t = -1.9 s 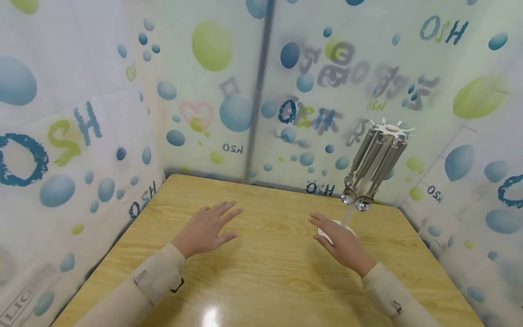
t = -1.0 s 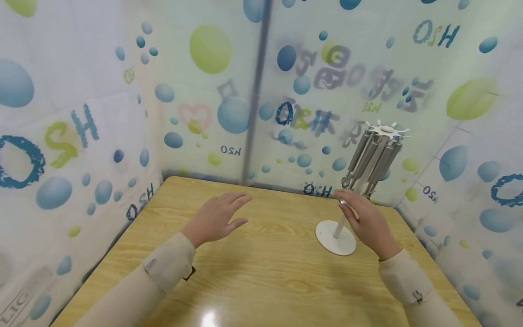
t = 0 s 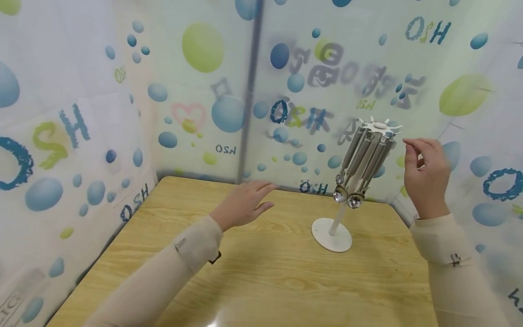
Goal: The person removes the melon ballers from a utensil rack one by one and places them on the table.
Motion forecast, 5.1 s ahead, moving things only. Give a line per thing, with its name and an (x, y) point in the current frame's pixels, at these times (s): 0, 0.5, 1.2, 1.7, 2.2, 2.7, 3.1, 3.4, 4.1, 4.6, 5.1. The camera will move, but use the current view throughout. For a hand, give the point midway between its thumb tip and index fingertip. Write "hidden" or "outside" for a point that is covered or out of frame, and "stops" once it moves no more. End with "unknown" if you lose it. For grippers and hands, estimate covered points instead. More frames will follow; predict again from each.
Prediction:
left hand: (273, 195) (284, 195) (289, 195) (299, 192) (318, 176) (334, 166) (347, 163) (352, 158) (357, 155) (357, 151) (354, 150)
right hand: (404, 142) (409, 123) (390, 126) (389, 128) stops

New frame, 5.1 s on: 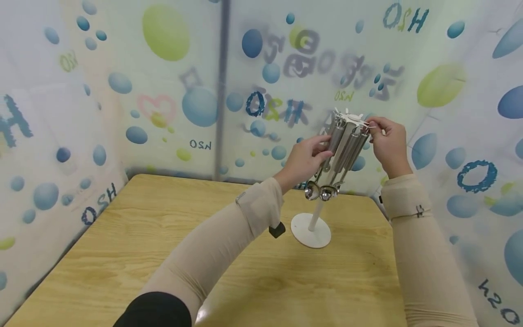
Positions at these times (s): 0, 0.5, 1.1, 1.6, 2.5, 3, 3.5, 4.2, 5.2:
steel melon baller scoop: (324, 159) (316, 164) (305, 174) (298, 185) (285, 203) (281, 212) (281, 218) (281, 229) (280, 231)
left hand: (328, 144) (316, 149) (306, 159) (299, 168) (286, 186) (282, 195) (282, 204) (282, 214) (281, 221)

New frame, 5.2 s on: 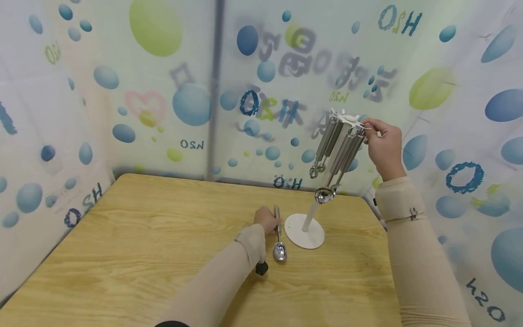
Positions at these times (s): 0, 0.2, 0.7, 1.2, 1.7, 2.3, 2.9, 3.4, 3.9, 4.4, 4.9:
steel melon baller scoop: (279, 234) (280, 237) (299, 275) stops
steel melon baller scoop: (337, 164) (337, 164) (337, 164) (337, 164) (337, 164) (338, 166) (339, 166) (338, 166) (338, 167) (332, 176) (322, 179)
left hand: (275, 222) (275, 222) (276, 210) (307, 187) (329, 166) (341, 156) (343, 153) (344, 153) (345, 154) (338, 161) (325, 167)

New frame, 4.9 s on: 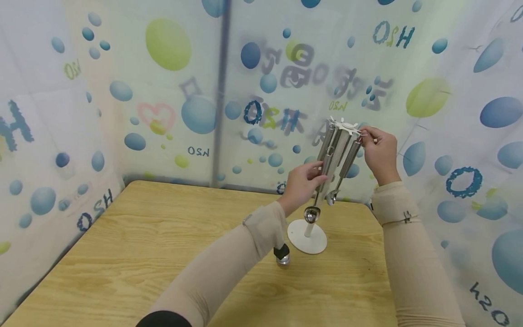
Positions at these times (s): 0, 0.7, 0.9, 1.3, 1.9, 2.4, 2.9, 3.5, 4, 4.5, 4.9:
steel melon baller scoop: (321, 183) (305, 188) (298, 189) (290, 193) (278, 203) (271, 211) (266, 221) (264, 233) stops
left hand: (322, 169) (304, 173) (298, 175) (290, 179) (279, 186) (271, 194) (268, 205) (265, 215) (264, 221) stops

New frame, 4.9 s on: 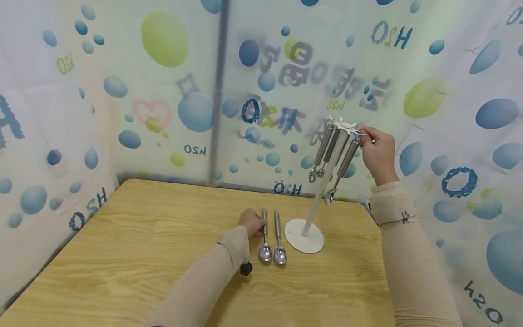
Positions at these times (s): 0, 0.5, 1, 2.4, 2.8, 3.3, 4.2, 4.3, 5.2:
steel melon baller scoop: (265, 236) (267, 261) stops
left hand: (260, 222) (260, 211) (280, 200) (317, 175) (319, 171) (324, 166) (335, 158) stops

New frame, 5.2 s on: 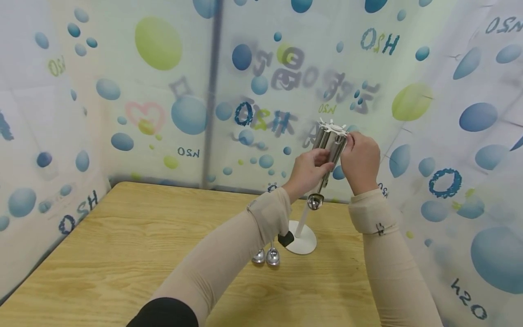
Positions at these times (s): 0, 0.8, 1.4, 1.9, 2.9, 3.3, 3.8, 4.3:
steel melon baller scoop: (325, 172) (326, 173) (318, 177) (310, 177) (293, 181) (285, 185) (272, 190) (262, 195)
left hand: (329, 158) (330, 159) (321, 163) (312, 163) (296, 169) (287, 172) (273, 172) (263, 175)

